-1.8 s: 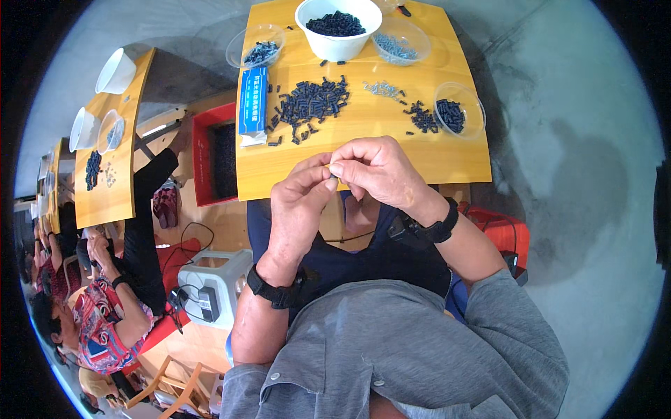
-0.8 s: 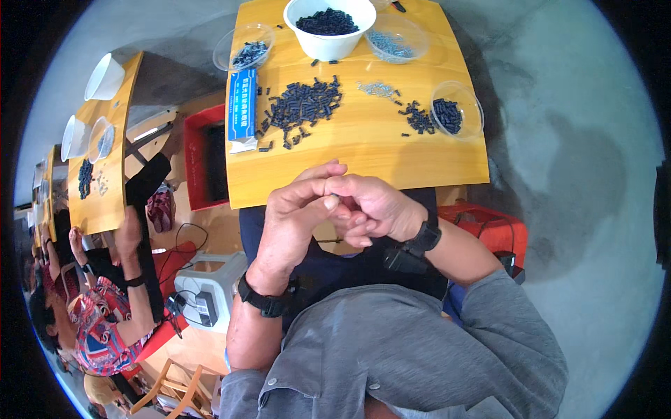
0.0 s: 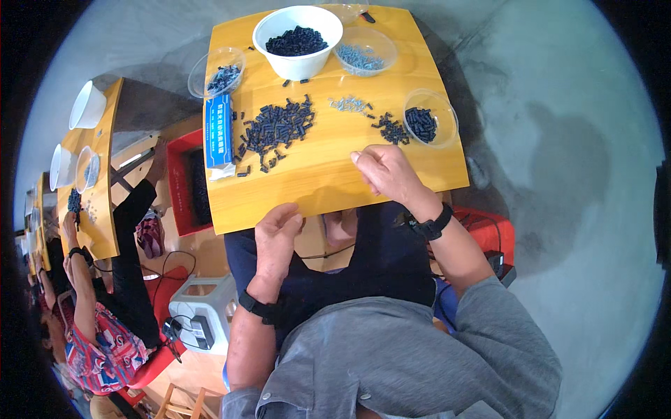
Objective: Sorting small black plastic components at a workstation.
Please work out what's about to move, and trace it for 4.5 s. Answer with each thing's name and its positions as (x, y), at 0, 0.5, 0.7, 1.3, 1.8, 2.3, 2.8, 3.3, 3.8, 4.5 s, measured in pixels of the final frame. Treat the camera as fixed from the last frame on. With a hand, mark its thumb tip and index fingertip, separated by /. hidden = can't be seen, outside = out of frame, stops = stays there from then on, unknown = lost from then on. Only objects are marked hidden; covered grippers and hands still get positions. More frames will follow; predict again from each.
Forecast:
small black plastic tube: (242, 174) (242, 174) (242, 174) (238, 176) (240, 173) (262, 196) hidden hidden hidden hidden
left hand: (299, 219)/(296, 207) (285, 212)/(285, 204) (282, 210)/(282, 204) (254, 205)/(252, 198) (248, 198)/(247, 191) (259, 197)/(257, 185) (283, 206)/(289, 206) (289, 210)/(292, 206) (284, 201)/(287, 199) (280, 197)/(284, 196)
right hand: (355, 159)/(367, 177) (418, 113)/(423, 115) (354, 141)/(360, 143) (250, 171)/(253, 170) (251, 172)/(254, 172) (271, 195)/(269, 197) (288, 199)/(284, 202) (308, 181)/(302, 181) (367, 115)/(366, 113) (368, 120)/(367, 118)

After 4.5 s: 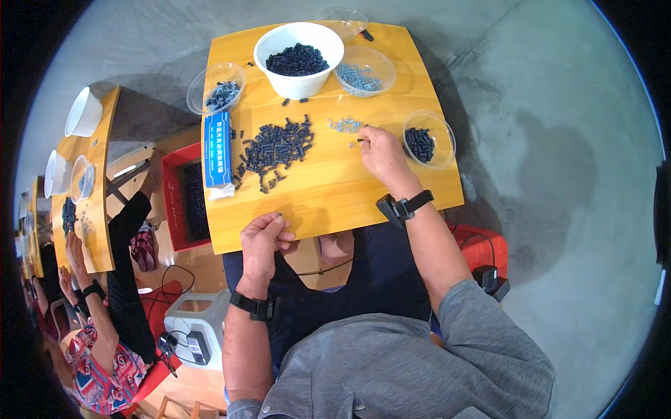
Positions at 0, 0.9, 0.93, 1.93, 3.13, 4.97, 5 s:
small black plastic tube: hidden hidden hidden (297, 221) (305, 223) (307, 232) (305, 232)
tiny gray-blue insert: (354, 144) hidden hidden (302, 212) (307, 225) stops
left hand: (279, 217)/(282, 217) (280, 218)/(283, 217) (280, 218)/(283, 217) (294, 228)/(298, 221) (307, 230)/(309, 224) (306, 237)/(310, 236) (305, 237)/(309, 236)
right hand: (366, 140)/(364, 138) (354, 149)/(355, 150) (354, 149)/(355, 150) (309, 209)/(304, 213) (316, 227)/(312, 222) (286, 177)/(291, 176) (286, 177)/(291, 176)

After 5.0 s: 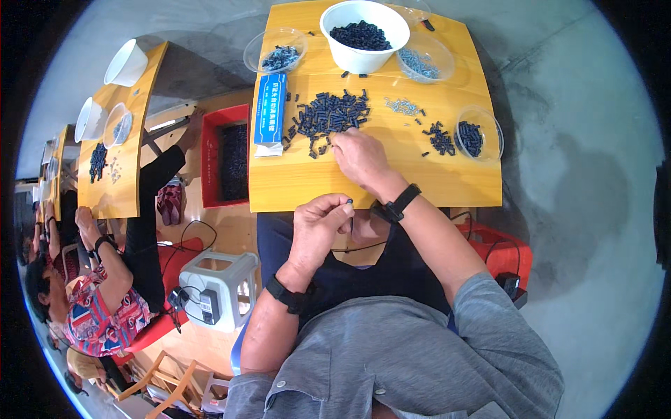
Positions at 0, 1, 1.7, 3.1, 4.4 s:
small black plastic tube: (349, 202) (338, 192) (339, 193) (352, 200) (358, 200)
tiny black plastic plug: (328, 141) (344, 185) (342, 191) hidden hidden
left hand: (348, 207)/(352, 207) (338, 198)/(340, 191) (338, 199)/(342, 194) (354, 206)/(360, 203) (354, 209)/(361, 201)
right hand: (336, 146)/(341, 147) (351, 183)/(345, 183) (351, 188)/(346, 186) (364, 200)/(357, 201) (369, 189)/(360, 194)

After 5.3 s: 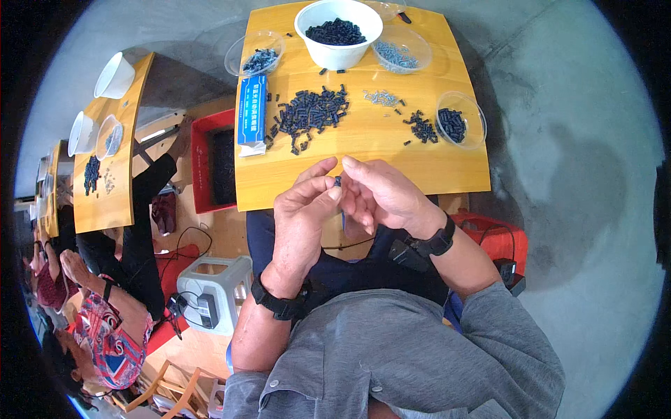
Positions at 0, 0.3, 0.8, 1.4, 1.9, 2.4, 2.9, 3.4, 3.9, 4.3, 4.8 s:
small black plastic tube: hidden hidden hidden hidden hidden hidden (316, 123) (313, 165) (316, 169) (319, 171) (323, 175)
left hand: (337, 192)/(344, 189) (339, 197)/(347, 194) (337, 197)/(350, 188) (325, 188)/(324, 182) (308, 171)/(311, 172) (310, 172)/(314, 172) (311, 172)/(315, 172) (317, 170)/(321, 165) (305, 175)/(310, 174) (315, 179)/(321, 178) (321, 180)/(327, 176)
right hand: (349, 157)/(343, 194) (345, 162)/(352, 210) (334, 178)/(348, 211) (454, 122)/(463, 129) (364, 119)/(365, 120) (321, 126)/(324, 128) (320, 124)/(320, 124) (322, 169)/(323, 169) (364, 144)/(363, 142) (390, 116)/(391, 115) (371, 126)/(371, 131)

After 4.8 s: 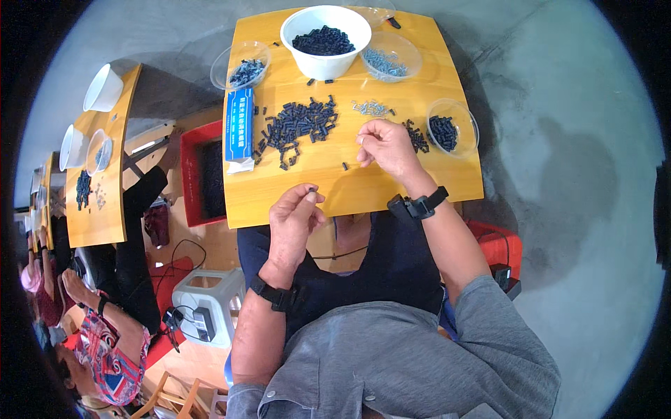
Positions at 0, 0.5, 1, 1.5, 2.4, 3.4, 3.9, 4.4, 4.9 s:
small black plastic tube: (313, 190) (319, 194) (321, 204) (323, 214) (330, 221) (324, 215) (323, 218) (321, 221) (320, 224)
tiny gray-blue insert: hidden (330, 180) (323, 202) (322, 217) (330, 224) (325, 217) (323, 220) stops
left hand: (312, 195)/(317, 190) (319, 199)/(323, 192) (321, 211)/(326, 201) (321, 219)/(326, 212) (327, 226)/(333, 222) (320, 220)/(328, 216) (323, 219)/(331, 215) (327, 223)/(334, 220) (318, 228)/(325, 225)
right hand: (362, 137)/(361, 142) (339, 177)/(332, 179) (337, 198)/(324, 201) (331, 212)/(323, 213) (345, 220)/(334, 221) (339, 215)/(332, 215) (335, 223)/(332, 220) (339, 227)/(333, 224) (364, 181)/(368, 181)

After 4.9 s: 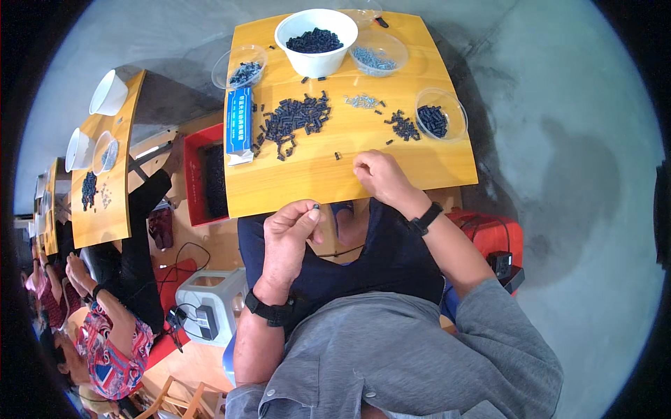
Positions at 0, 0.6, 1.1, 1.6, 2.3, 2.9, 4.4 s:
small black plastic tube: (316, 207) (308, 200) (314, 201) (314, 201) (315, 199) (314, 202) (329, 205)
tiny black plastic plug: (338, 155) (337, 153) (315, 192) (311, 194) (312, 196) hidden hidden
left hand: (314, 211)/(320, 209) (307, 205)/(313, 200) (311, 208)/(317, 202) (311, 206)/(319, 200) (313, 205)/(322, 202) (314, 205)/(323, 203) (328, 212)/(337, 204)
right hand: (358, 170)/(362, 170) (341, 156)/(340, 158) (327, 185)/(318, 183) (324, 187)/(317, 185) (326, 189)/(319, 189) (324, 198)/(316, 197) (325, 185)/(340, 225)

